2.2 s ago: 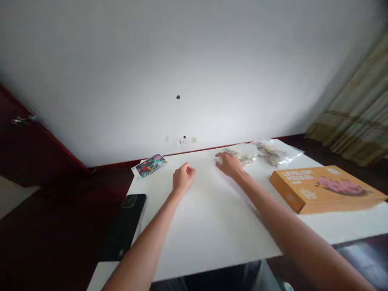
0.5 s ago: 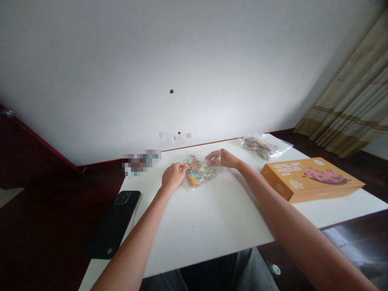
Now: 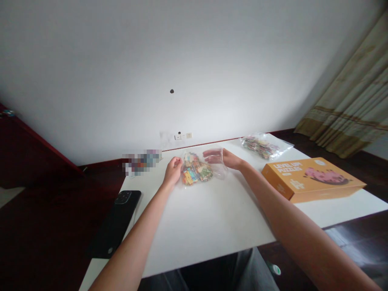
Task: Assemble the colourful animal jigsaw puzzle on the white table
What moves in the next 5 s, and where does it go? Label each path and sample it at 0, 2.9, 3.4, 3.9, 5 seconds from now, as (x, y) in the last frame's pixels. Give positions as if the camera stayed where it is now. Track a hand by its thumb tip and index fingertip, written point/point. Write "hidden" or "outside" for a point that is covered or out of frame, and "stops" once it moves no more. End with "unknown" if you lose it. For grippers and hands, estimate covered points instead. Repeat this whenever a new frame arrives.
clear plastic bag: (202, 167) (204, 160) (202, 165) (201, 166) (177, 148)
pile of colourful puzzle pieces: (196, 171) (198, 158) (196, 163) (197, 159) (196, 170)
left hand: (183, 161)/(183, 163) (182, 156)/(184, 156) (187, 158)/(184, 152) (180, 155)/(177, 153) (154, 143)/(152, 147)
right hand: (210, 160)/(204, 156) (198, 159)/(197, 151) (191, 166)/(191, 158) (197, 159)/(195, 154) (194, 171)/(198, 162)

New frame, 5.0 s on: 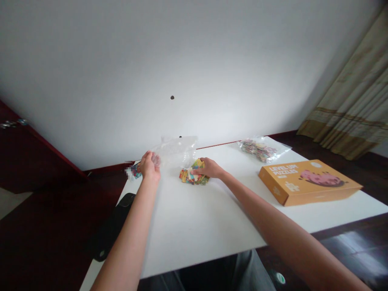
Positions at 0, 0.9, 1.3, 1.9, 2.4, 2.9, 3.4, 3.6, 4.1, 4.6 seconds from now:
clear plastic bag: (176, 153) (224, 134) (253, 146) stops
illustrated puzzle booklet: (135, 171) (135, 171) (135, 171) (141, 167) (161, 148) (181, 155) (189, 144) (192, 145) (184, 145) (191, 141)
left hand: (154, 148)/(152, 152) (171, 156)/(174, 155) (172, 161)/(174, 158) (162, 166)/(156, 158) (155, 153)/(157, 151) (166, 149)/(167, 149) (197, 160)/(175, 142) (197, 161)/(180, 143) (158, 150)/(173, 143) (173, 152)/(172, 144)
right hand: (193, 175)/(196, 166) (232, 129)/(238, 123) (259, 132)/(268, 126) (216, 152)/(211, 150) (213, 150)/(209, 149) (191, 157)/(188, 159) (198, 151)/(203, 156) (196, 153)/(201, 157) (205, 147)/(205, 147) (209, 143)/(209, 144)

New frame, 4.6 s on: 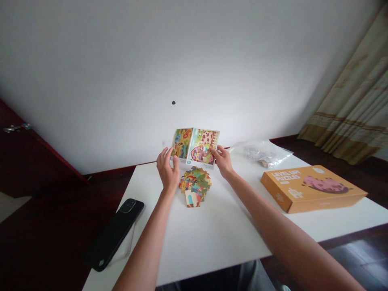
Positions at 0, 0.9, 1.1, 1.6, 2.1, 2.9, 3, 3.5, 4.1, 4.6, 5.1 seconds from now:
pile of colourful puzzle pieces: (195, 183) (195, 183) (195, 183) (195, 183) (198, 181) (206, 170) (206, 169) (199, 172) stops
illustrated puzzle booklet: (193, 146) (168, 166) (152, 173) stops
yellow-green puzzle piece: hidden hidden hidden hidden hidden hidden hidden (211, 164) (217, 156) (219, 163) (213, 164)
cream puzzle piece with teal and red marks: (192, 199) (192, 199) (192, 199) (192, 199) (193, 200) (203, 182) (203, 181) (200, 184) stops
left hand: (174, 157)/(173, 148) (165, 172)/(166, 164) (174, 173)/(175, 169) (187, 170)/(187, 163) (198, 192)/(186, 164) (208, 178)/(200, 159) (206, 174)/(198, 158) (181, 166)/(184, 165) (185, 169)/(186, 166) (188, 174)/(191, 169) (187, 173)/(190, 169)
right hand: (210, 148)/(210, 149) (212, 161)/(208, 159) (212, 162)/(208, 161) (214, 161)/(210, 160) (211, 162)/(209, 161) (211, 163)/(209, 159) (212, 163)/(210, 159) (214, 162)/(212, 158) (221, 154)/(220, 152) (217, 159)/(216, 157) (210, 161)/(210, 155)

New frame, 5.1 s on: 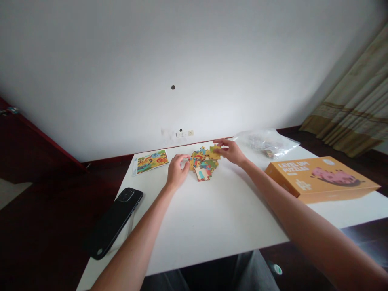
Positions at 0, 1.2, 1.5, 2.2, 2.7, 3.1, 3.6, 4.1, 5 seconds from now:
yellow-green puzzle piece: (215, 153) (215, 180) (215, 180) (213, 180) (208, 198) (208, 201) (212, 192) stops
green, blue and yellow puzzle piece: hidden (205, 159) (179, 194) (191, 192) (195, 195) (195, 198) (196, 198) (199, 190) (196, 191)
cream puzzle piece with teal and red marks: (202, 174) (202, 174) (202, 174) (202, 174) (202, 174) (202, 174) (202, 174) (201, 164) (220, 146)
left hand: (188, 162)/(191, 158) (189, 158)/(191, 157) (190, 168)/(191, 169) (193, 201)/(197, 187) (198, 209)/(202, 189) (199, 210)/(203, 188) (202, 201)/(203, 186) (204, 197)/(206, 184) (188, 182)/(193, 177)
right hand: (213, 150)/(212, 144) (208, 156)/(206, 147) (209, 167)/(212, 167) (214, 178)/(209, 173) (211, 193)/(206, 187) (210, 195)/(205, 188) (205, 174)/(199, 165) (206, 168)/(201, 158) (224, 146)/(222, 142)

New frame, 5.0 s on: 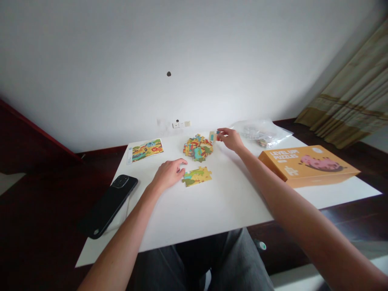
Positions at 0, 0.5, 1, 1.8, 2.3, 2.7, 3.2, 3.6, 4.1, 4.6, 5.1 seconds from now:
teal puzzle piece with red edge: (199, 154) (199, 154) (194, 154) (173, 159) (175, 162) (174, 162) (174, 160) (176, 161) (177, 161) (178, 161) (174, 158)
teal and green puzzle piece: hidden hidden hidden (200, 154) (200, 154) (200, 152) (215, 141) hidden hidden hidden (218, 145)
cream and olive puzzle piece: hidden hidden hidden hidden hidden hidden (203, 153) (203, 153) (212, 145) (217, 150) (222, 154)
orange patterned puzzle piece: hidden hidden hidden hidden hidden hidden hidden hidden hidden (206, 147) (215, 135)
left hand: (183, 169)/(187, 166) (189, 177)/(190, 173) (184, 162)/(186, 154) (172, 160)/(173, 149) (177, 164)/(178, 161) (177, 164)/(177, 159) (176, 162)/(180, 158) (181, 163)/(185, 160) (182, 162)/(187, 160) (183, 162)/(188, 161) (177, 159)/(181, 157)
right hand: (218, 136)/(217, 132) (204, 154)/(197, 147) (197, 154)/(195, 146) (209, 140)/(206, 138) (204, 148)/(200, 144) (202, 154)/(197, 145) (220, 136)/(214, 135) (207, 143)/(204, 141) (213, 144)/(207, 136) (204, 151)/(201, 141) (217, 133)/(215, 128)

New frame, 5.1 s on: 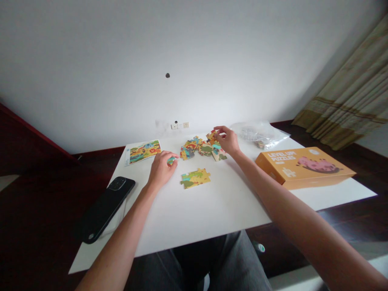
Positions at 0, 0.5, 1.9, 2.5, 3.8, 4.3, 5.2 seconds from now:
teal and green puzzle piece: (216, 148) (216, 148) (203, 139) (213, 142) stops
orange patterned puzzle piece: (213, 137) (207, 155) stops
left hand: (175, 160)/(179, 159) (177, 162)/(181, 161) (172, 164)/(178, 159) (169, 163)/(171, 152) (175, 166)/(172, 159) (173, 166)/(172, 159) (174, 166)/(171, 154)
right hand: (215, 134)/(213, 130) (223, 137)/(216, 134) (206, 139)/(209, 138) (217, 141)/(213, 137) (220, 138)/(216, 137) stops

